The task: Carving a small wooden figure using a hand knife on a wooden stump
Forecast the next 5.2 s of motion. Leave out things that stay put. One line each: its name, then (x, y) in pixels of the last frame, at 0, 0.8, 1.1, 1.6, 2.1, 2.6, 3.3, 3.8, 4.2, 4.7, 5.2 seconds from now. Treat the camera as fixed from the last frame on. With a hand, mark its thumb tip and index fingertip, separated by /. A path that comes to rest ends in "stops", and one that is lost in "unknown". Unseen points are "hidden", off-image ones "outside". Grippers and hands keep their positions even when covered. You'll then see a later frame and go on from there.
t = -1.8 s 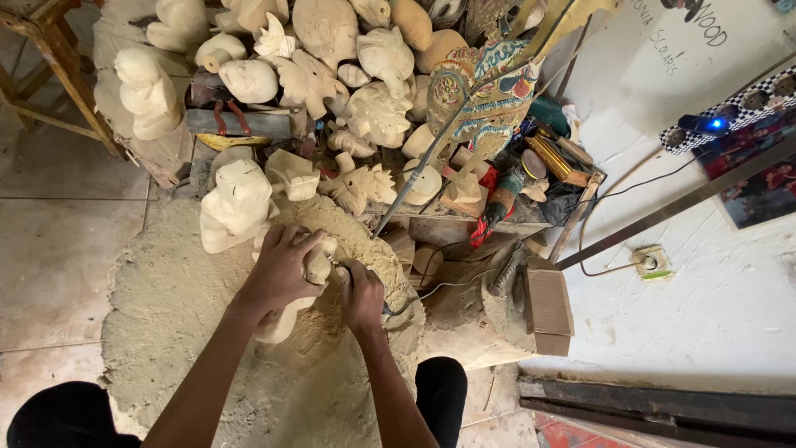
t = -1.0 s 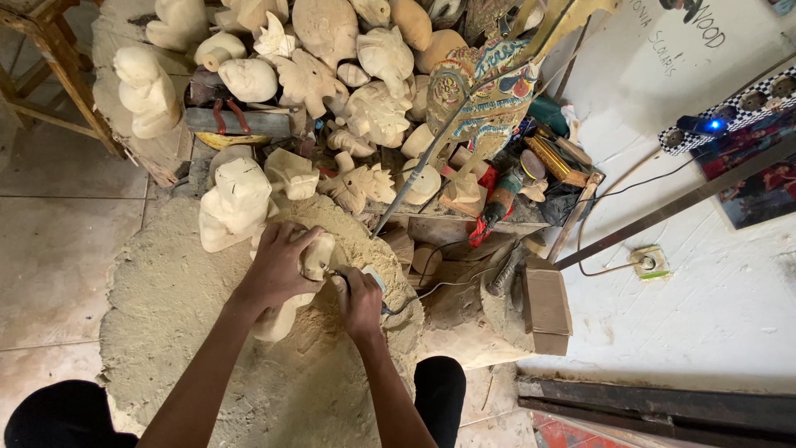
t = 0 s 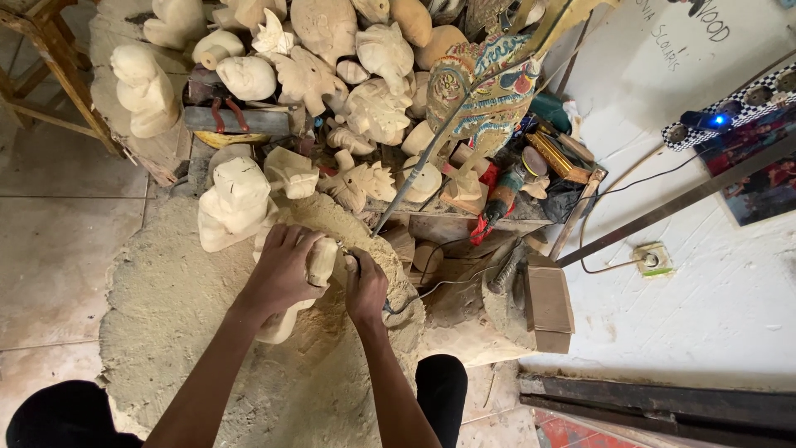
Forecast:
black corded rotary carving tool: (354, 263) (355, 262) (351, 264) (350, 266) (350, 264) (345, 272) (346, 281) (348, 274) (348, 275) (350, 272) (348, 281)
right hand: (350, 257)/(350, 251) (350, 258)/(349, 253) (344, 261)/(346, 254) (341, 261)/(342, 255) (341, 258)/(342, 255) (335, 269)/(338, 269) (332, 276)/(338, 276) (339, 269)/(341, 269) (339, 272)/(340, 271) (341, 268)/(343, 269) (333, 276)/(339, 276)

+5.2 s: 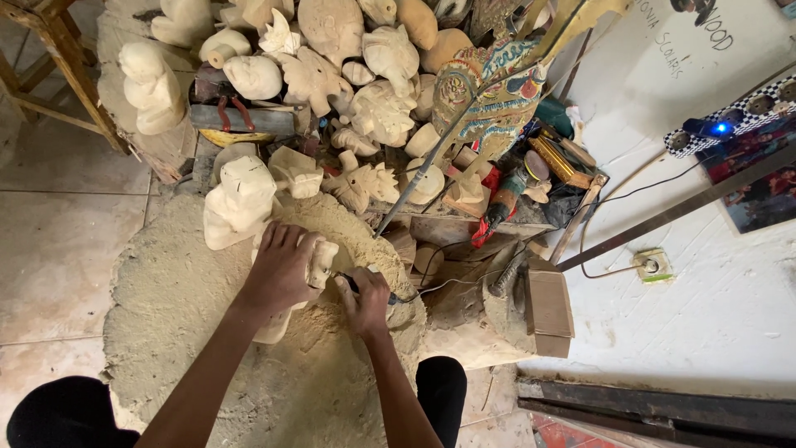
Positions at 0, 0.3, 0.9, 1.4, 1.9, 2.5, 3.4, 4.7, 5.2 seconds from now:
black corded rotary carving tool: (351, 283) (356, 272) (355, 260) (357, 268) (359, 273) (359, 285) stops
right hand: (336, 278)/(342, 278) (340, 269)/(347, 267) (340, 256)/(345, 254) (338, 263)/(349, 267) (340, 271)/(347, 270) (338, 280)/(345, 279) stops

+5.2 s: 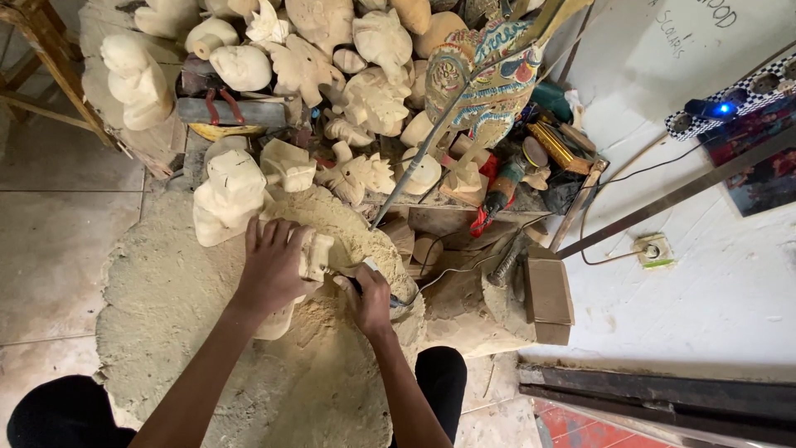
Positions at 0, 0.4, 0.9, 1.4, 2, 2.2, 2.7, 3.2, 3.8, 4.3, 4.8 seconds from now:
black corded rotary carving tool: (354, 285) (355, 285) (351, 287) (351, 285) (348, 290) (351, 285) (355, 274) (356, 271) (357, 264) (356, 267) (352, 277)
right hand: (333, 279)/(341, 276) (334, 279)/(345, 280) (330, 279)/(343, 285) (332, 274)/(347, 286) (325, 284)/(341, 289) (332, 277)/(340, 276) (342, 264)/(346, 264) (339, 261)/(345, 259) (344, 255)/(351, 260) (345, 255)/(350, 261) (333, 269)/(341, 269)

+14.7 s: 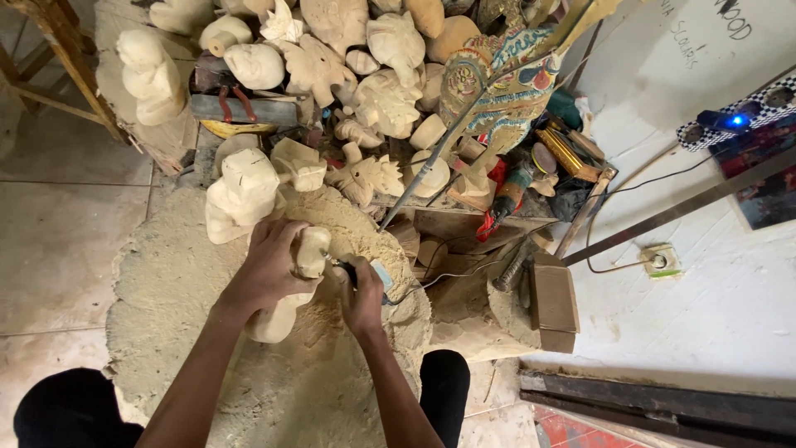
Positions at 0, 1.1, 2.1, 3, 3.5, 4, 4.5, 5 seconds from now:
left hand: (317, 292)/(308, 226) (333, 281)/(318, 222) (333, 281)/(318, 224) (333, 276)/(316, 221) (337, 282)/(319, 225) (313, 286)/(308, 230) (326, 291)/(320, 229) (330, 297)/(300, 232)

